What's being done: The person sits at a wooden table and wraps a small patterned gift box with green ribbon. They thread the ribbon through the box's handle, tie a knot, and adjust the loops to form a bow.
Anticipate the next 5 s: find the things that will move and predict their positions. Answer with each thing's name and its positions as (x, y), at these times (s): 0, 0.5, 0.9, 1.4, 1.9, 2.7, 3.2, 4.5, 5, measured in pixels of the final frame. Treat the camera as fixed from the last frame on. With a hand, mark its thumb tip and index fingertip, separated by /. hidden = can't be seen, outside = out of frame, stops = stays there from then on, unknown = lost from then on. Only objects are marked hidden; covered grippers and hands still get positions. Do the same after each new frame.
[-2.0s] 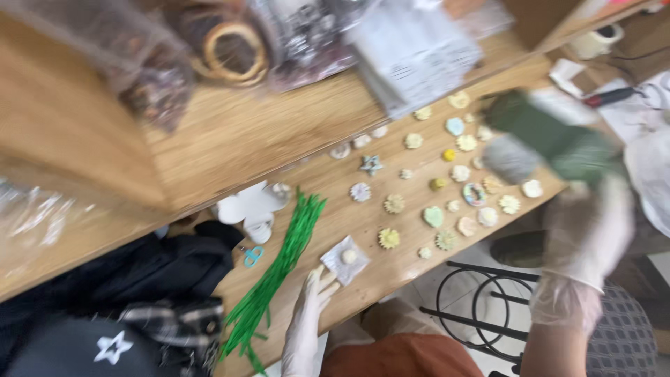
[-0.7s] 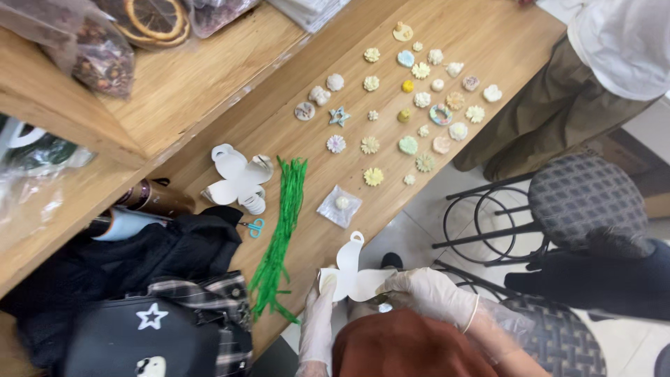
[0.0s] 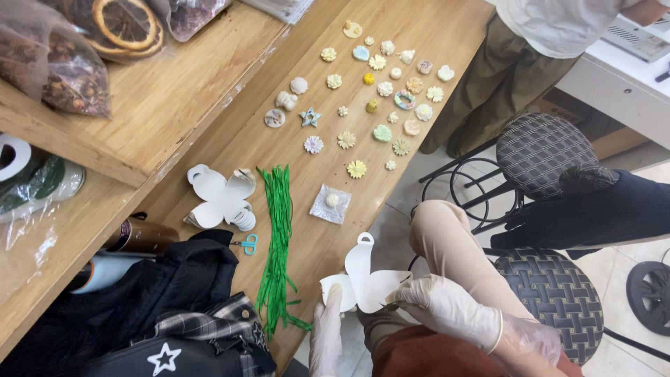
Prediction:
green and white folding gift box: (361, 284) (363, 279) (358, 274) (340, 277) (308, 284) (329, 269) (310, 269) (323, 244) (323, 244)
clear sachet with cream wax ornament: (331, 203) (331, 203) (331, 203) (331, 203) (331, 203) (331, 203) (331, 203) (373, 176) (359, 215)
left hand: (335, 289)/(344, 287) (337, 284)/(340, 284) (333, 282)/(336, 284) (315, 281)/(316, 272) (288, 301)/(281, 283) (324, 293)/(317, 291) (321, 295)/(301, 299) (333, 242)/(300, 251) (343, 230)/(340, 223)
right hand: (403, 306)/(392, 302) (405, 300)/(392, 297) (398, 292)/(385, 288) (378, 297)/(366, 292) (357, 295)/(339, 294) (428, 256)/(406, 239) (385, 212)/(379, 206) (368, 182)/(368, 165) (371, 195)/(362, 195)

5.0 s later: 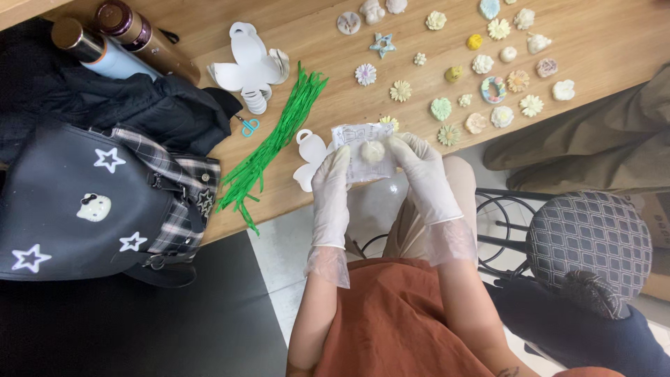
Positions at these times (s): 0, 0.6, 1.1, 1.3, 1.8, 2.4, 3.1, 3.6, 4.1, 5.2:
green and white folding gift box: (313, 159) (313, 159) (313, 159) (313, 159) (313, 159) (313, 159) (320, 144) (322, 136) (323, 140) (332, 139)
clear sachet with cream wax ornament: (366, 152) (383, 160) (376, 165) (377, 168) (374, 162) (331, 141) (321, 142) (314, 134) (320, 138) (324, 138)
left hand: (344, 155)/(349, 149) (367, 165)/(366, 158) (363, 169)/(366, 164) (365, 170)/(367, 163) (364, 165)/(367, 160) (316, 178)/(307, 174) (306, 161)/(299, 158) (304, 156)/(297, 153) (304, 161)/(296, 154) (302, 161)/(292, 156)
right hand: (391, 143)/(385, 137) (397, 144)/(396, 148) (389, 161)/(384, 157) (390, 161)/(386, 159) (392, 155)/(386, 154) (335, 134)/(339, 133) (334, 134)/(329, 129) (330, 156)/(323, 126) (337, 152)/(320, 141) (339, 117)/(346, 105)

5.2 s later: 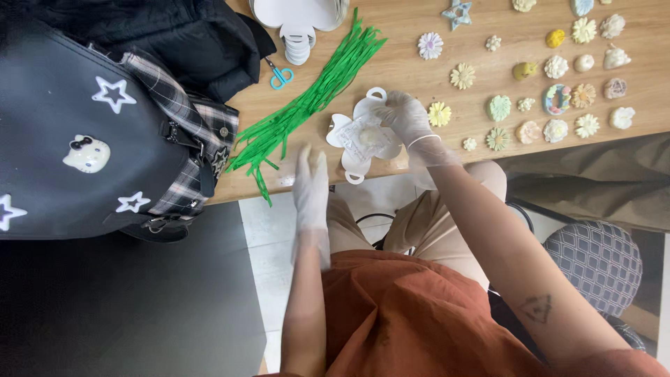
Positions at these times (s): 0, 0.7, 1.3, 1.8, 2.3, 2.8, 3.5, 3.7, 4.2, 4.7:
green and white folding gift box: (363, 136) (364, 152) (362, 144) (367, 147) (367, 153) (359, 159) stops
left hand: (324, 154)/(312, 143) (350, 167)/(312, 156) (352, 162)/(343, 136) (370, 175)/(370, 134) (370, 173)/(372, 137) (355, 163)/(356, 153) (360, 163)/(356, 155) (361, 162)/(356, 157) (320, 172)/(304, 155) (338, 167)/(335, 152)
right hand: (374, 110)/(384, 96) (381, 160)/(395, 147) (369, 159)/(388, 140) (375, 172)/(382, 144) (374, 172)/(378, 163) (386, 159)/(387, 149) (367, 173)/(389, 136) (364, 172)/(375, 144) (369, 166)/(366, 153) (370, 167)/(366, 155)

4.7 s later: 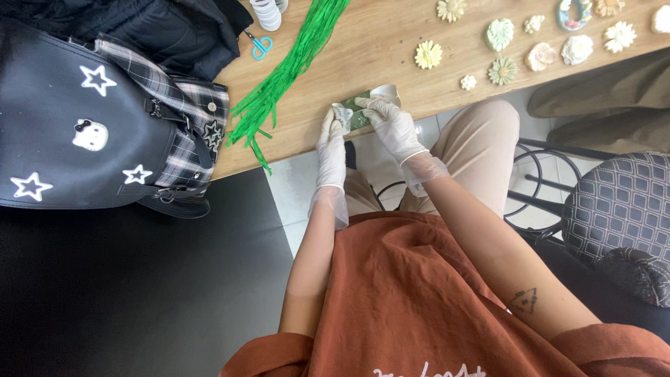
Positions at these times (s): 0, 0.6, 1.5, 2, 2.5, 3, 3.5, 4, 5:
left hand: (337, 122)/(334, 108) (357, 115)/(353, 104) (357, 114)/(354, 101) (355, 115)/(356, 103) (369, 102)/(372, 103) (331, 159)/(331, 148) (332, 122)/(328, 111) (354, 121)/(343, 104) (360, 124)/(354, 105)
right hand: (365, 113)/(359, 100) (369, 111)/(361, 98) (372, 104)/(378, 86) (368, 100)/(372, 87) (389, 137)/(387, 127) (374, 117)/(373, 105) (371, 113)/(375, 106) (372, 112)/(369, 103) (378, 115)/(382, 105)

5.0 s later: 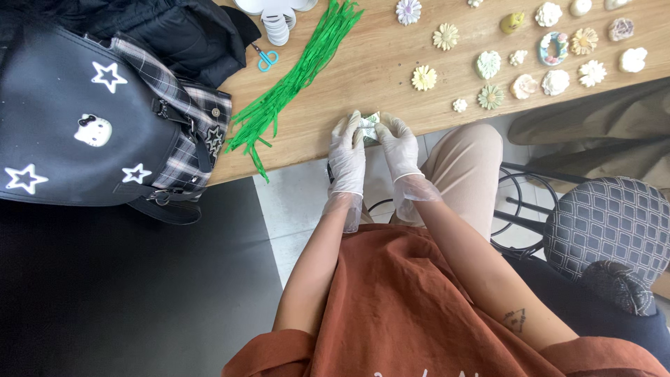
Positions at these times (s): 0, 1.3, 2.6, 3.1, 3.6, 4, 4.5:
green and white folding gift box: (368, 127) outside hidden hidden hidden hidden hidden
green ribbon strand: hidden hidden hidden hidden hidden (302, 76) outside
left hand: (361, 132)/(357, 114) outside (139, 74)/(75, 56) (296, 179)/(286, 189) (294, 119)/(264, 97) (299, 101)/(267, 76) (296, 108)/(267, 87)
right hand: (378, 126)/(382, 117) (380, 136)/(371, 130) (343, 125)/(335, 110) (311, 111)/(299, 105) (304, 106)/(301, 101) (318, 79)/(318, 74) outside

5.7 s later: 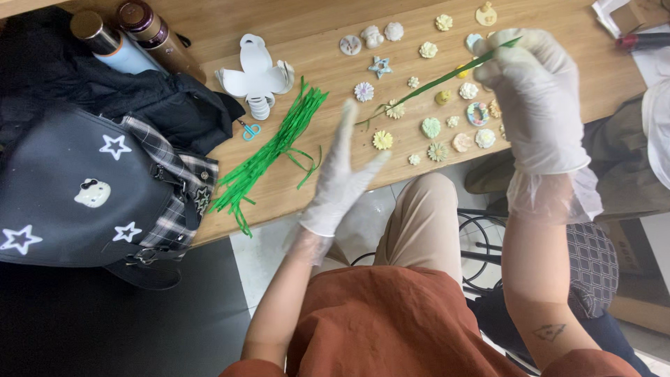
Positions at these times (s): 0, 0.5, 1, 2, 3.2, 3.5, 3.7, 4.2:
green ribbon strand: (440, 81) (406, 99) (404, 97) (302, 82) hidden hidden hidden hidden
green ribbon strand: (308, 162) (308, 162) (308, 162) (308, 162) (314, 140) (338, 123) (327, 176) (328, 154)
left hand: (381, 158)/(346, 108) (370, 129)/(323, 94) (310, 130)/(301, 120) (255, 138)/(247, 144) (279, 138)/(266, 112) (277, 137)/(264, 111) (278, 136)/(266, 111) (280, 144)/(266, 118)
right hand: (502, 56)/(499, 46) (470, 87)/(458, 82) (488, 61)/(480, 56) (313, 70)/(313, 70) (314, 123)/(318, 120) (342, 116)/(339, 113) (329, 171)/(323, 169) (334, 134)/(332, 128)

